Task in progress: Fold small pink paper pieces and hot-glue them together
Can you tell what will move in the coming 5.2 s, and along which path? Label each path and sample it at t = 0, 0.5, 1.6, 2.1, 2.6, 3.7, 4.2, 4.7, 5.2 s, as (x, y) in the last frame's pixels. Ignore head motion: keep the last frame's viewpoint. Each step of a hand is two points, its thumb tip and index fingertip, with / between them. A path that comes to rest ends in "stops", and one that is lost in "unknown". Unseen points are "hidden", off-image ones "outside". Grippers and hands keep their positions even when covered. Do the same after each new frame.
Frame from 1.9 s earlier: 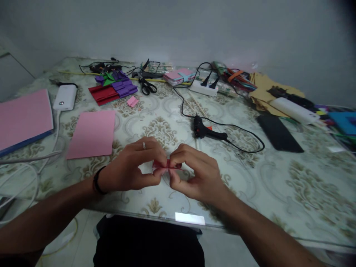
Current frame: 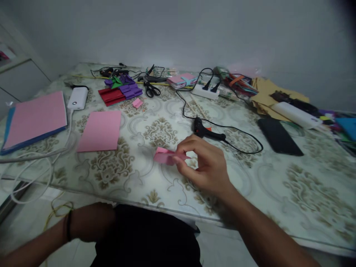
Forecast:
left hand: (112, 228)/(107, 240) (125, 205)/(130, 202) (139, 201)/(143, 197) unknown
right hand: (173, 156)/(177, 160) (168, 158)/(171, 162) (166, 157)/(169, 159) (168, 156)/(170, 158) (169, 157)/(171, 159) (176, 157)/(172, 161) (178, 159)/(176, 160) (176, 156)/(177, 160) (172, 156)/(172, 156)

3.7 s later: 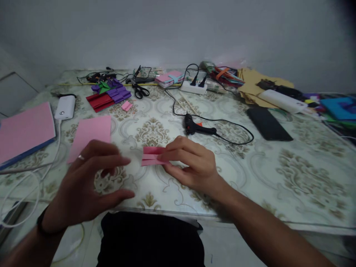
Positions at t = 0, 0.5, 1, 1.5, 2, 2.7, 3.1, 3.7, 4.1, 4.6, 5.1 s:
small folded pink paper: (156, 156) (162, 156) (154, 158) (158, 156) (158, 158) (160, 152) (151, 141) (156, 134) (156, 136) (156, 139) (155, 141)
right hand: (162, 159)/(159, 163) (166, 160)/(163, 161) (164, 158)/(164, 161) (161, 157)/(160, 158) (158, 159)/(157, 161) (159, 149)/(163, 151) (157, 160)/(153, 148) (162, 147)/(155, 142) (162, 146)/(155, 144) (161, 143)/(163, 144) (159, 143)/(160, 148)

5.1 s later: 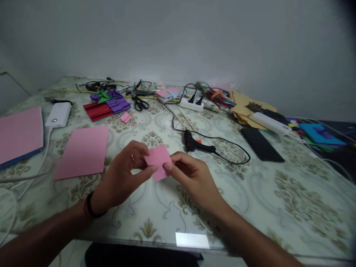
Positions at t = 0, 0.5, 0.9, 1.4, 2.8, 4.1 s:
small folded pink paper: (159, 162) (160, 170) (161, 172) (160, 175) (158, 177) (156, 168)
left hand: (155, 167)/(149, 155) (159, 173)/(156, 176) (163, 175)/(156, 181) (162, 170)/(160, 174) (159, 172)/(155, 177) (159, 171)/(157, 174)
right hand: (163, 165)/(164, 169) (161, 168)/(162, 173) (162, 169)/(163, 175) (160, 171)/(169, 181) (163, 169)/(168, 178) (156, 173)/(161, 181)

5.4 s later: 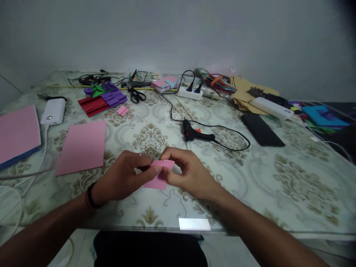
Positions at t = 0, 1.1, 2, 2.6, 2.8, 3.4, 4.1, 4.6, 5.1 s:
small folded pink paper: (158, 174) (162, 160) (161, 175) (163, 180) (164, 176) (164, 180) (153, 169) (161, 179) (164, 183)
left hand: (158, 167)/(142, 178) (158, 162)/(164, 161) (153, 170)/(159, 175) (152, 177)/(154, 182) (150, 175)/(151, 178) (160, 178)/(161, 184) (148, 169)/(152, 172) (153, 177)/(158, 183) (149, 179)/(155, 186)
right hand: (162, 173)/(162, 170) (164, 162)/(165, 162) (163, 171)/(161, 175) (163, 177)/(165, 183) (165, 176)/(168, 180) (164, 177)/(166, 182) (173, 172)/(176, 168) (164, 175)/(164, 181) (163, 180)/(165, 184)

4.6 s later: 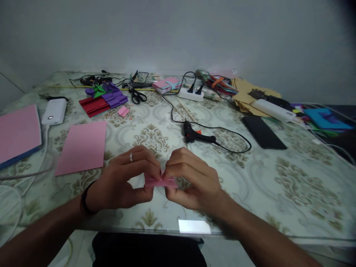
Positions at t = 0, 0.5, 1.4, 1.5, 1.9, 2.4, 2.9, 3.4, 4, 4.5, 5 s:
small folded pink paper: (160, 181) (163, 185) (163, 189) (163, 185) (162, 168) (158, 162) (159, 167) (156, 161) (159, 169) (159, 171) (173, 183)
left hand: (152, 179)/(157, 185) (149, 180)/(155, 188) (156, 180)/(159, 189) (156, 178)/(161, 187) (155, 166)/(154, 170) (153, 158)/(148, 165) (157, 169)/(158, 171) (152, 160)/(154, 163) (158, 170)/(160, 174) (158, 171)/(159, 178) (158, 174)/(159, 184)
right hand: (164, 177)/(164, 183) (162, 182)/(165, 187) (163, 187)/(164, 187) (163, 182)/(164, 187) (165, 167)/(169, 168) (166, 160)/(171, 162) (162, 170)/(163, 169) (169, 167)/(172, 162) (165, 171)/(167, 175) (165, 173)/(168, 174) (166, 181)/(164, 187)

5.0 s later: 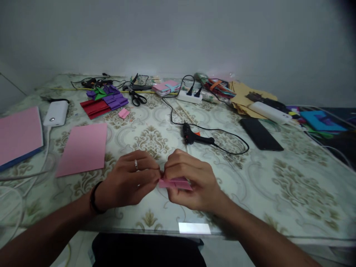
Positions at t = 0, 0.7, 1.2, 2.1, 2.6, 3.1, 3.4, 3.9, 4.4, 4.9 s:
small folded pink paper: (172, 183) (161, 170) (164, 167) (159, 162) (159, 156) (158, 155) (161, 158) (163, 155) stops
left hand: (158, 175)/(159, 185) (150, 167)/(150, 173) (150, 165)/(156, 162) (153, 162)/(159, 158) (152, 165)/(163, 152) (152, 167)/(163, 158) (154, 167)/(162, 160) (154, 165)/(153, 167) (150, 160)/(148, 163) (156, 169)/(157, 157)
right hand: (166, 181)/(164, 186) (176, 169)/(181, 173) (171, 165)/(167, 167) (165, 164)/(157, 163) (169, 159)/(163, 155) (166, 165)/(161, 160) (169, 165)/(164, 161) (169, 162)/(167, 161) (167, 160)/(169, 159) (165, 161)/(166, 162)

